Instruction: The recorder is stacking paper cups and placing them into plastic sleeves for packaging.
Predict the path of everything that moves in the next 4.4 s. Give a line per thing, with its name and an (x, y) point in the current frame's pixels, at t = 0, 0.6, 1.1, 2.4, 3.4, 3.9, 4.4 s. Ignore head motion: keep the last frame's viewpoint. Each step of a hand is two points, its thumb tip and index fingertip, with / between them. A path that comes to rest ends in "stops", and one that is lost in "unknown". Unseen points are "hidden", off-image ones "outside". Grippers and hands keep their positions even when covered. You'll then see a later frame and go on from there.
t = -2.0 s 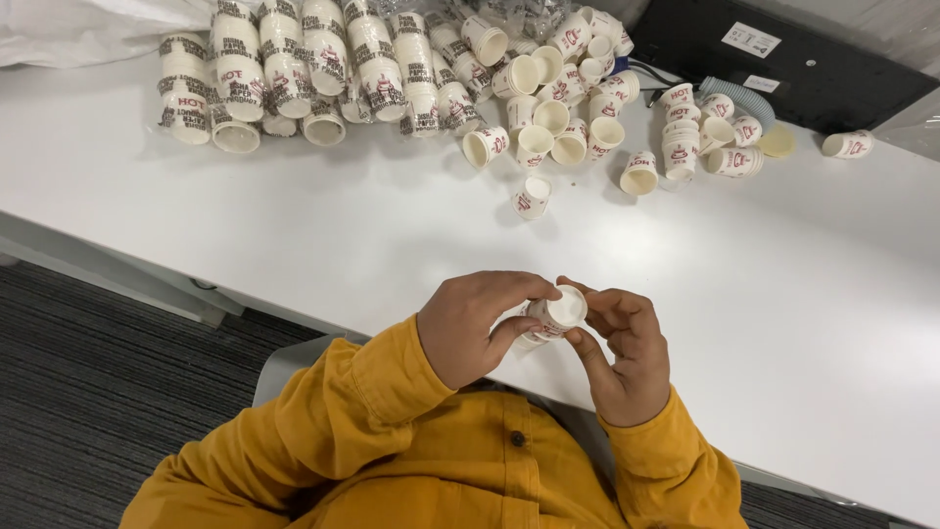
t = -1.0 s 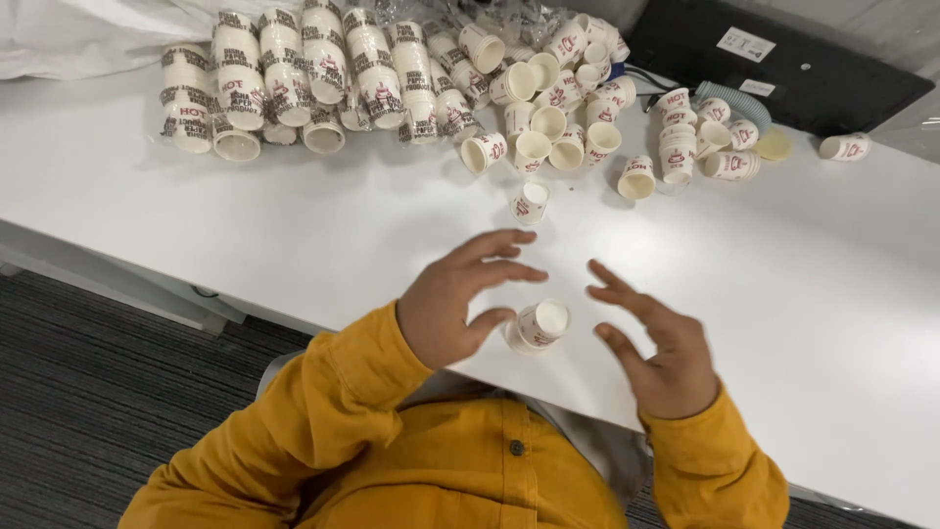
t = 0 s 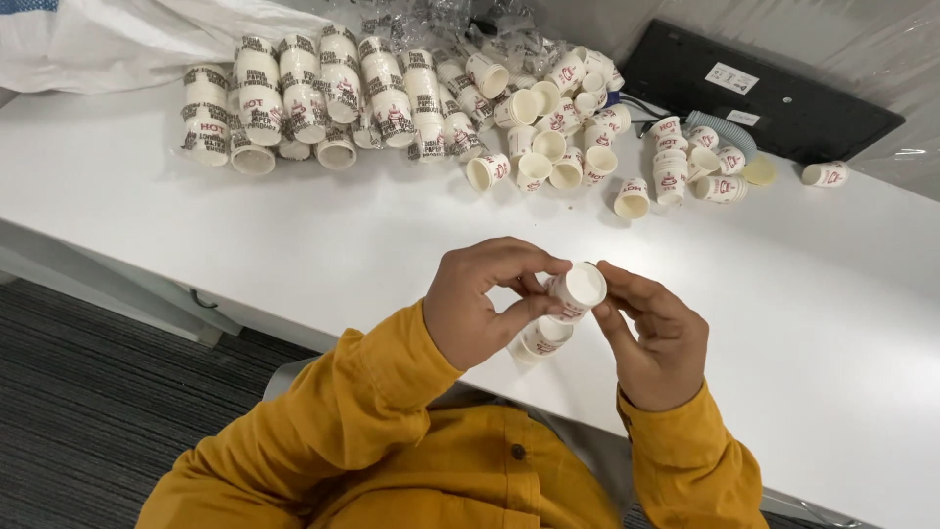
white paper cup with red print: (577, 289) (554, 333) (545, 340) stops
white paper cup with red print: (489, 170) (489, 170) (489, 170) (512, 194) (557, 221) (596, 205) (606, 246)
white paper cup with red print: hidden hidden hidden hidden hidden (514, 206) (494, 197)
left hand: (553, 302)/(565, 262) (536, 348)/(551, 311) (532, 351)/(540, 318) (505, 208)/(499, 186) (551, 254)/(546, 209) (520, 228)/(515, 200) (519, 225)/(501, 180)
right hand: (593, 310)/(603, 267) (564, 354)/(575, 309) (553, 360)/(559, 323) (530, 253)/(544, 215) (565, 226)/(575, 205) (602, 212)/(614, 196) (624, 249)/(627, 220)

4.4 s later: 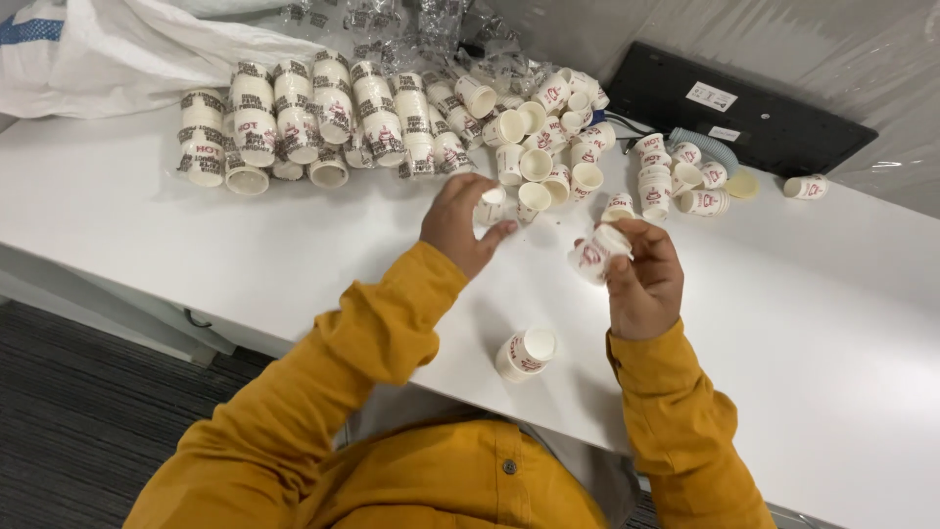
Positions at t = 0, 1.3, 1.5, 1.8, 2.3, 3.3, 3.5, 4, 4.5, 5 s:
white paper cup with red print: (599, 251) (555, 340) (544, 344) (540, 347) (539, 343) (539, 343) (539, 343) (539, 343) (539, 343) hidden
white paper cup with red print: (491, 206) (494, 206) (494, 206) (494, 206) (494, 206) (514, 223) (519, 225) (552, 284) (563, 331) (563, 334)
left hand: (515, 233)/(497, 189) (538, 354)/(556, 321) (532, 356)/(547, 329) (522, 357)/(540, 334) (493, 246)/(488, 196) (499, 229)/(515, 200) (506, 232)/(521, 200) (536, 289)/(558, 250) (536, 338)/(575, 296) (538, 345)/(565, 323)
right hand: (616, 254)/(619, 226) (575, 354)/(574, 329) (562, 363)/(561, 342) (550, 372)/(554, 351) (584, 287)/(587, 249) (522, 241)/(529, 213) (528, 243)/(533, 210) (571, 301)/(573, 268) (577, 352)/(587, 317) (578, 360)/(584, 325)

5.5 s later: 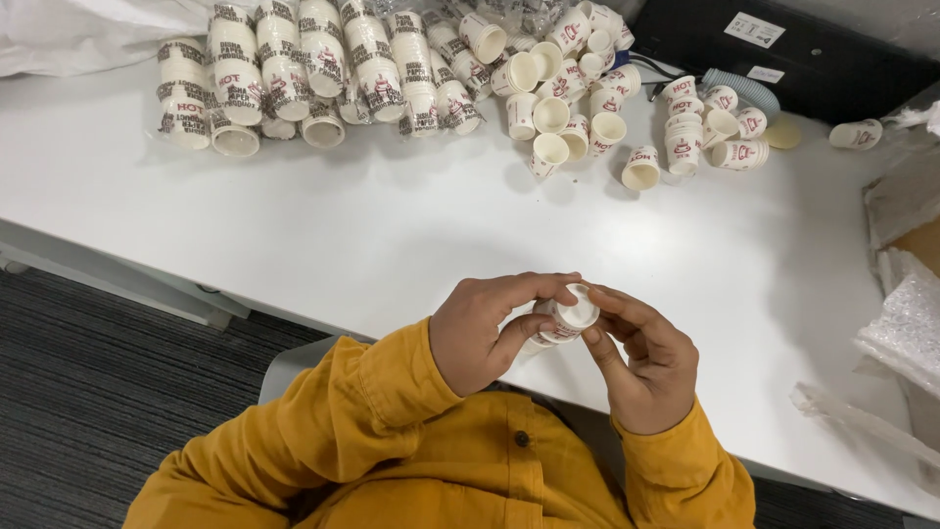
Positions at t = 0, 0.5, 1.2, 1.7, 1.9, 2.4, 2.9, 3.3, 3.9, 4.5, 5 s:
white paper cup with red print: (570, 310) (551, 311) (551, 309) (551, 309) (551, 309) (551, 309) (551, 309) hidden hidden hidden hidden
white paper cup with red print: (549, 153) (549, 153) (542, 143) (567, 183) (570, 187) (572, 192) (584, 282) (584, 306) (576, 309) (557, 313) (553, 299)
left hand: (546, 320)/(572, 296) (529, 315)/(550, 299) (527, 193)/(538, 148) (547, 202)/(553, 186) (548, 195)/(547, 190) (551, 198)/(560, 164) (552, 271)/(579, 242) (545, 307)/(585, 272) (542, 313)/(576, 283) (536, 333)/(558, 295) (542, 142)/(541, 79)
right hand: (589, 332)/(594, 296) (571, 329)/(575, 296) (550, 205)/(563, 161) (587, 180)/(575, 170) (589, 182)/(579, 166) (590, 193)/(581, 171) (607, 301)/(617, 260) (597, 332)/(611, 296) (591, 333)/(599, 300) (564, 344)/(577, 308) (604, 165)/(626, 110)

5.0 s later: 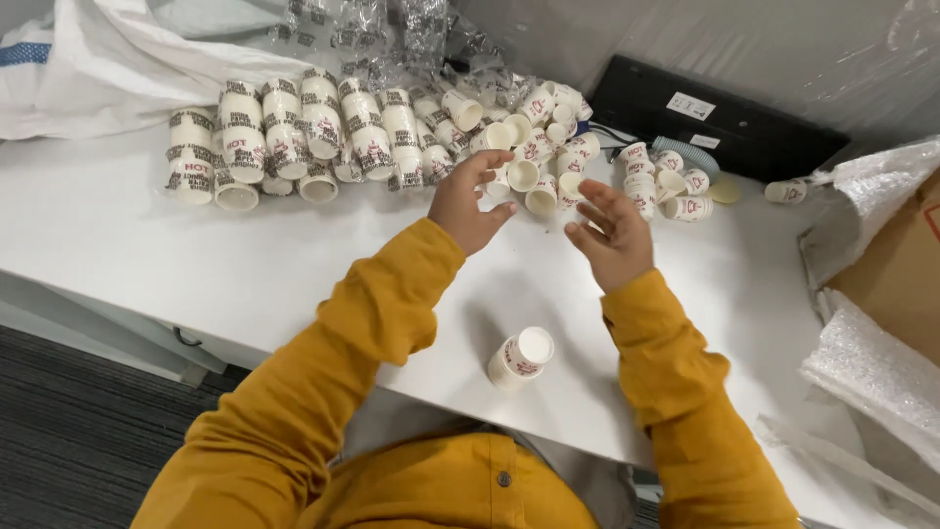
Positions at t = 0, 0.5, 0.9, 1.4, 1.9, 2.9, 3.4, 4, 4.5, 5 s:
white paper cup with red print: (540, 197) (542, 205) (532, 212) (542, 227) (568, 214) (557, 348) (552, 358) (547, 363) (529, 370) (526, 360)
left hand: (516, 215)/(514, 164) (521, 232)/(531, 210) (535, 233)/(514, 214) (537, 253)/(524, 210) (516, 231)/(501, 195) (538, 364)/(562, 307) (529, 359)/(564, 319) (525, 361)/(561, 336) (508, 381)/(543, 341) (509, 237)/(500, 197)
right hand: (569, 235)/(586, 190) (541, 239)/(544, 209) (543, 234)/(548, 221) (536, 234)/(550, 211) (571, 216)/(580, 190) (578, 371)/(586, 319) (571, 377)/(576, 340) (556, 381)/(570, 348) (545, 390)/(554, 370) (529, 248)/(546, 210)

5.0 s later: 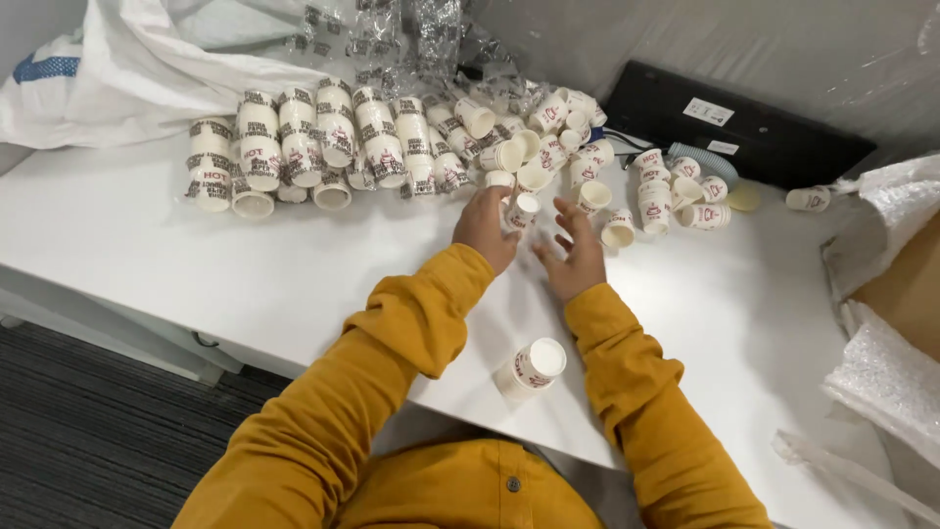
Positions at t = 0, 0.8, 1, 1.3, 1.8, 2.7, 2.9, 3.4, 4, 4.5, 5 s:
white paper cup with red print: (521, 212) (540, 224) (544, 222) (578, 207) (576, 254) (555, 340) (555, 344) (546, 350) (535, 350) stops
white paper cup with red print: hidden hidden hidden (527, 207) (515, 212) (515, 212) (515, 212) (515, 212) (515, 212) (518, 219) (554, 256)
left hand: (520, 230)/(510, 189) (533, 246)/(528, 203) (537, 243)/(525, 203) (532, 232)/(514, 198) (560, 265)/(564, 222) (522, 335)/(567, 307) (523, 341)/(563, 318) (522, 350)/(552, 337) (502, 304)/(525, 272) (516, 233)/(519, 198) (529, 254)/(556, 226)
right hand: (541, 240)/(557, 202) (534, 234)/(545, 206) (542, 229)/(555, 201) (579, 210)/(593, 187) (589, 259)/(606, 234) (571, 356)/(584, 317) (569, 363)/(581, 325) (563, 372)/(572, 342) (614, 342)/(624, 300) (537, 255)/(539, 211) (566, 278)/(578, 244)

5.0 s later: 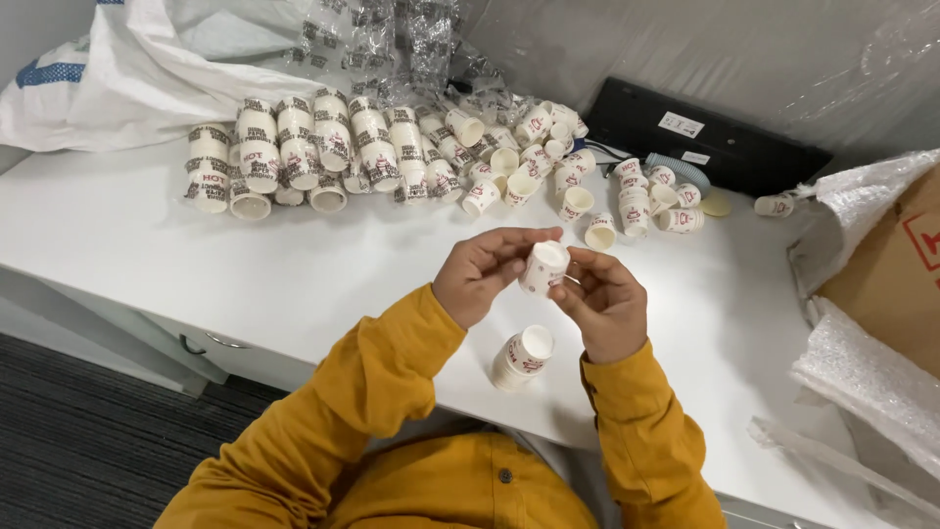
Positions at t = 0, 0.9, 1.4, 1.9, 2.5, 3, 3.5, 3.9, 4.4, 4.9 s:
white paper cup with red print: (545, 267) (551, 341) (548, 346) (533, 351) stops
white paper cup with red print: (480, 197) (480, 197) (480, 197) (480, 197) (485, 193) (529, 237) (540, 256) stops
white paper cup with red print: hidden hidden hidden hidden hidden hidden (523, 232) (520, 245) (560, 319) (556, 338)
left hand: (522, 266)/(548, 239) (530, 346)/(559, 308) (531, 354)/(553, 318) (506, 347)/(535, 316) (492, 233)/(479, 188) (514, 240)/(513, 220) (515, 231)/(517, 212) (507, 232)/(523, 214) (541, 316)/(554, 299) (524, 335)/(559, 320)
right hand: (556, 289)/(567, 257) (569, 355)/(579, 323) (562, 362)/(571, 329) (556, 375)/(566, 323) (512, 277)/(518, 240) (533, 261)/(548, 225) (529, 272)/(549, 239) (557, 255)/(570, 226) (574, 342)/(589, 323) (578, 352)/(585, 334)

